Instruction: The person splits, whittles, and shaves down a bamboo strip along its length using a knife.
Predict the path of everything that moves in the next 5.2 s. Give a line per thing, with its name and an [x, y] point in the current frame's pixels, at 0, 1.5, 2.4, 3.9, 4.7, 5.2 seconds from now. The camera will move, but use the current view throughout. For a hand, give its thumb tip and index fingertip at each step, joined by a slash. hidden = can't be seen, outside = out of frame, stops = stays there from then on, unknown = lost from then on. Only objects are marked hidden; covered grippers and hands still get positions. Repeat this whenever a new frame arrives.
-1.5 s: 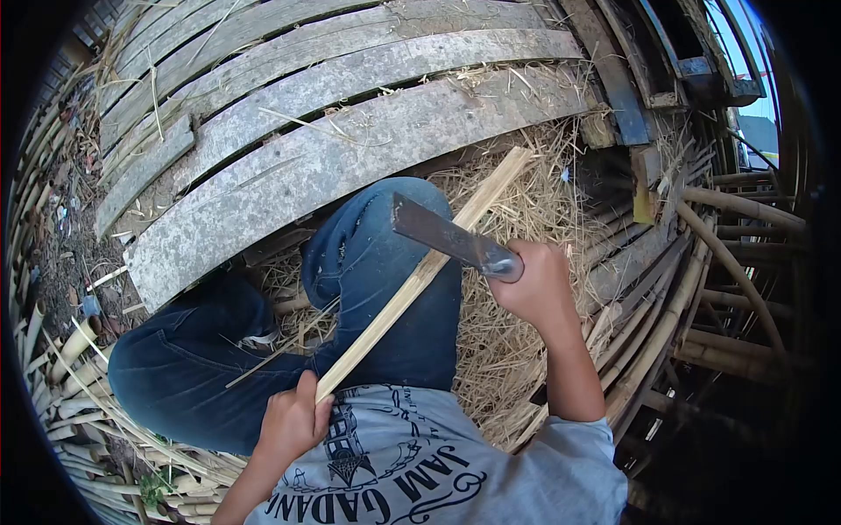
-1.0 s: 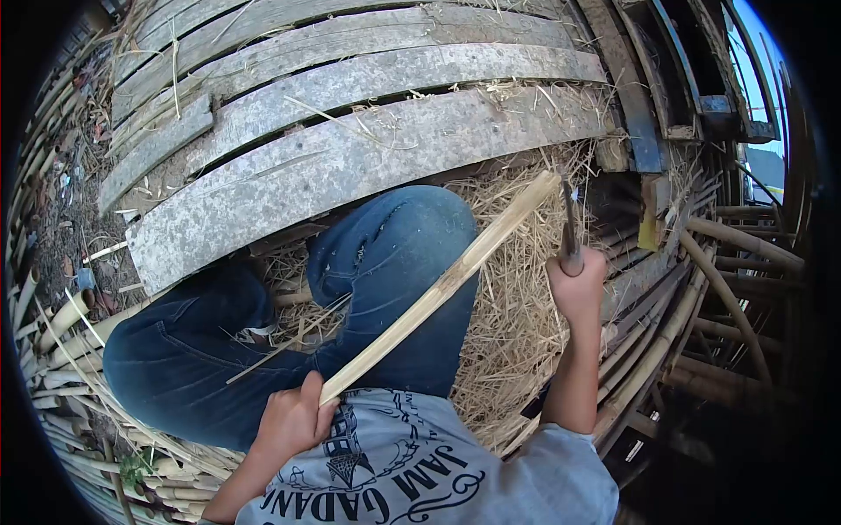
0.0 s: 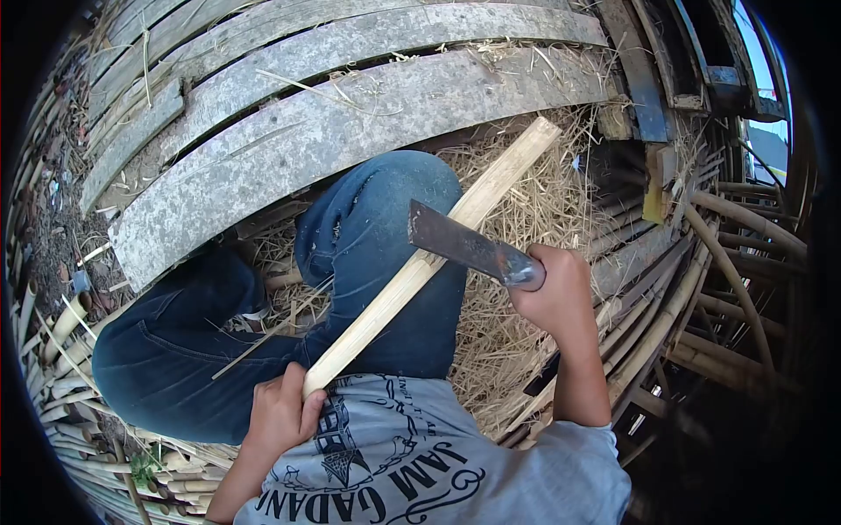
flat pale bamboo strip: [428, 259] [417, 259] [420, 263] [388, 258] [403, 255] [407, 265]
broad knife with metal handle: [484, 252] [499, 197] [524, 189] [558, 234] [460, 241] [448, 266]
left hand: [325, 394]/[303, 388] [325, 393]/[297, 389] [331, 390]/[305, 381] [308, 408]/[304, 401] [313, 398]/[303, 397] [315, 397]/[308, 401]
right hand: [513, 276]/[528, 275] [507, 225]/[515, 229] [541, 210]/[552, 211] [542, 267]/[548, 275] [510, 272]/[511, 272] [500, 294]/[510, 290]

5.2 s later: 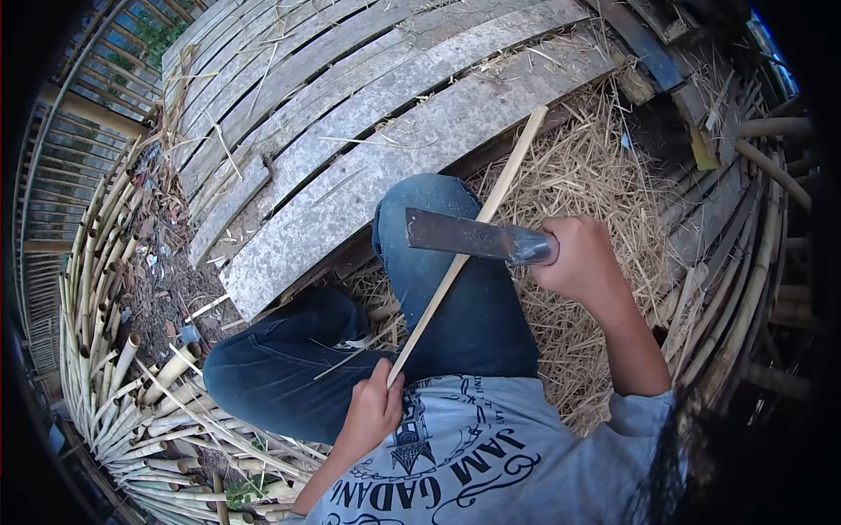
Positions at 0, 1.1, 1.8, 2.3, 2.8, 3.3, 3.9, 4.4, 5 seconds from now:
flat pale bamboo strip: [465, 253] [457, 250] [472, 253] [476, 249] [473, 247] [483, 260] [483, 263] [471, 257] [485, 273]
broad knife with metal handle: [489, 240] [541, 164] [583, 92] [551, 197] [539, 191] [533, 221] [611, 172] [520, 198] [569, 199]
left hand: [399, 376]/[393, 381] [398, 381]/[390, 383] [398, 381]/[392, 383] [402, 375]/[392, 379] [403, 376]/[396, 380] [403, 378]/[396, 382] [402, 381]/[396, 388] [408, 382]/[405, 393] [407, 381]/[403, 392]
right hand: [539, 254]/[549, 249] [571, 193]/[581, 190] [602, 137]/[615, 142] [536, 229]/[547, 235] [576, 194]/[583, 187] [558, 242]/[574, 242] [597, 207]/[609, 215] [546, 206]/[557, 202] [568, 229]/[582, 234]

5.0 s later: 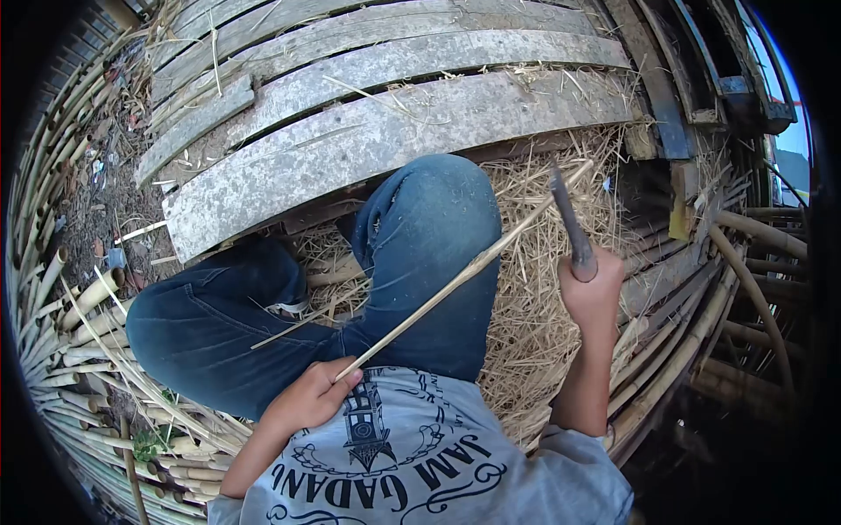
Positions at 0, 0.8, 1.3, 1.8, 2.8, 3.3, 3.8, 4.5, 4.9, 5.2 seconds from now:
flat pale bamboo strip: [464, 276] [461, 272] [432, 256] [458, 74] outside outside outside outside outside outside
broad knife with metal handle: [574, 232] [494, 250] [663, 239] [553, 20] outside outside outside outside outside outside
left hand: [359, 373]/[350, 382] [357, 375]/[347, 383] [343, 375]/[336, 384] [377, 228]/[372, 295] unknown
right hand: [565, 260]/[575, 269] [525, 265]/[541, 270] [636, 245]/[634, 257] [486, 68]/[491, 102] outside outside outside outside/[448, 5] outside outside/[477, 11]

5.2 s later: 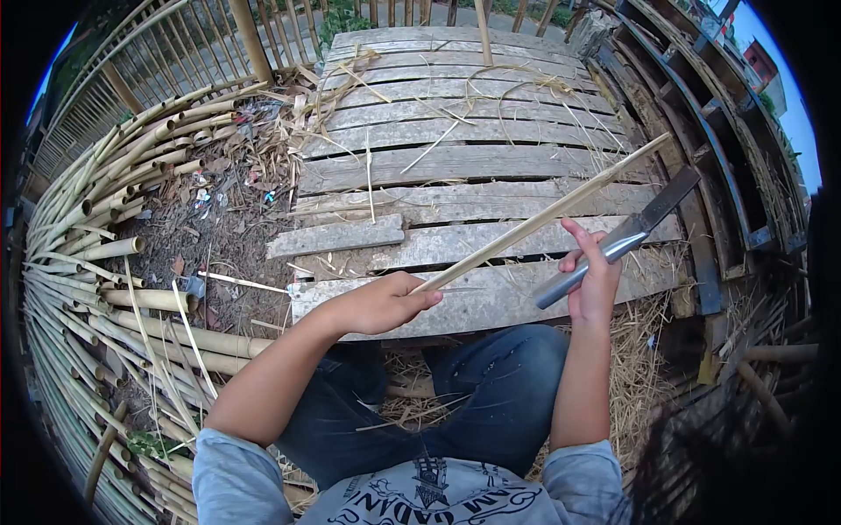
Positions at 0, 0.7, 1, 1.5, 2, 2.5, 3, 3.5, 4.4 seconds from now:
flat pale bamboo strip: [541, 219] [518, 223] [482, 205] [582, 308] [590, 349] stops
broad knife with metal handle: [633, 228] [615, 314] [598, 323] [558, 358] [519, 395] [555, 373] [599, 358] [556, 375] [553, 382]
left hand: [445, 295]/[408, 316] [444, 307]/[413, 324] [415, 277]/[388, 294] [486, 368]/[467, 378] [500, 410]/[489, 399] [497, 427]/[489, 404] [496, 428]/[489, 410] [500, 425]/[492, 410] [491, 422]/[490, 405]
right hand: [578, 235]/[590, 250] [579, 345]/[582, 339] [568, 363]/[579, 352] [554, 386]/[568, 389] [538, 419]/[549, 422] [563, 405]/[568, 410] [596, 390]/[597, 397] [566, 396]/[572, 400] [565, 403]/[571, 407]

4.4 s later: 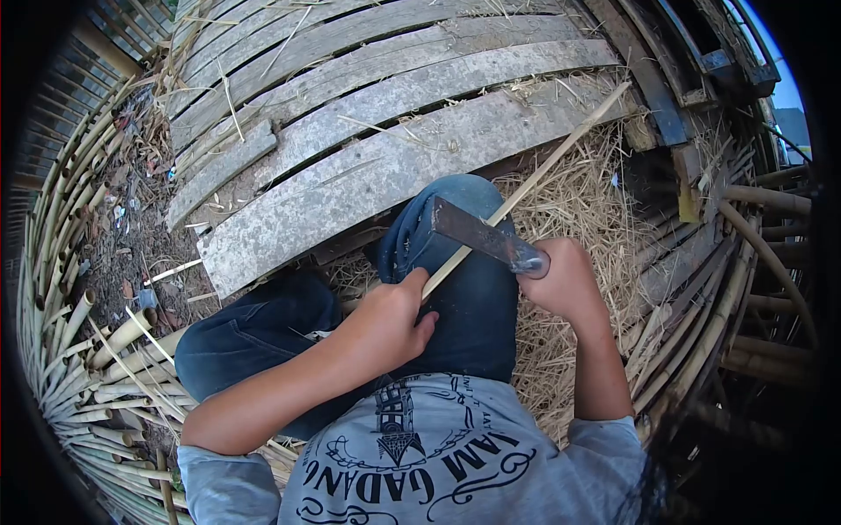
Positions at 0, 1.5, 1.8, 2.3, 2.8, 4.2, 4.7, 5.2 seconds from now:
broad knife with metal handle: [497, 243] [573, 201] [525, 237] [591, 199] [593, 203] [564, 223] [552, 232] [551, 243]
right hand: [521, 268]/[531, 270] [563, 229]/[559, 238] [528, 270]/[530, 289] [585, 221]/[572, 243] [589, 227]/[580, 250] [562, 247]/[557, 268] [550, 263]/[543, 278] [546, 277]/[541, 287]

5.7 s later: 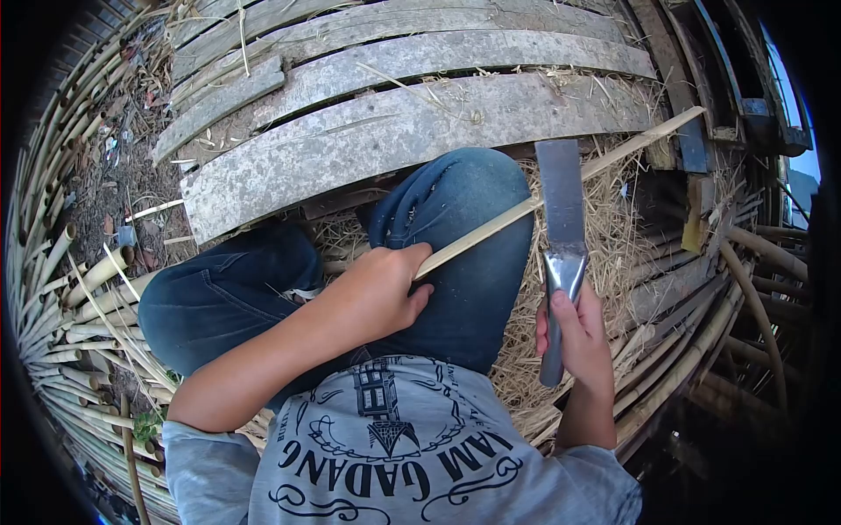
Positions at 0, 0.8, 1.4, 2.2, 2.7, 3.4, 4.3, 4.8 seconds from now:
flat pale bamboo strip: [553, 194] [556, 193] [559, 193] [556, 194] [553, 195] [551, 197] [535, 199] [512, 221]
broad knife with metal handle: [565, 252] [514, 275] [514, 270] [521, 263] [506, 262] [481, 289] [473, 294] [471, 300]
left hand: [425, 290]/[417, 273] [420, 287]/[413, 272] [421, 286]/[414, 271] [421, 285]/[417, 265] [421, 286]/[417, 269] [423, 285]/[419, 270] [426, 312]/[422, 270] [415, 266]/[424, 277]
right hand: [566, 284]/[549, 286] [507, 321]/[498, 303] [509, 310]/[500, 300] [502, 308]/[493, 292] [497, 304]/[491, 296] [478, 329]/[479, 322] [465, 332]/[471, 335] [468, 338]/[466, 336]

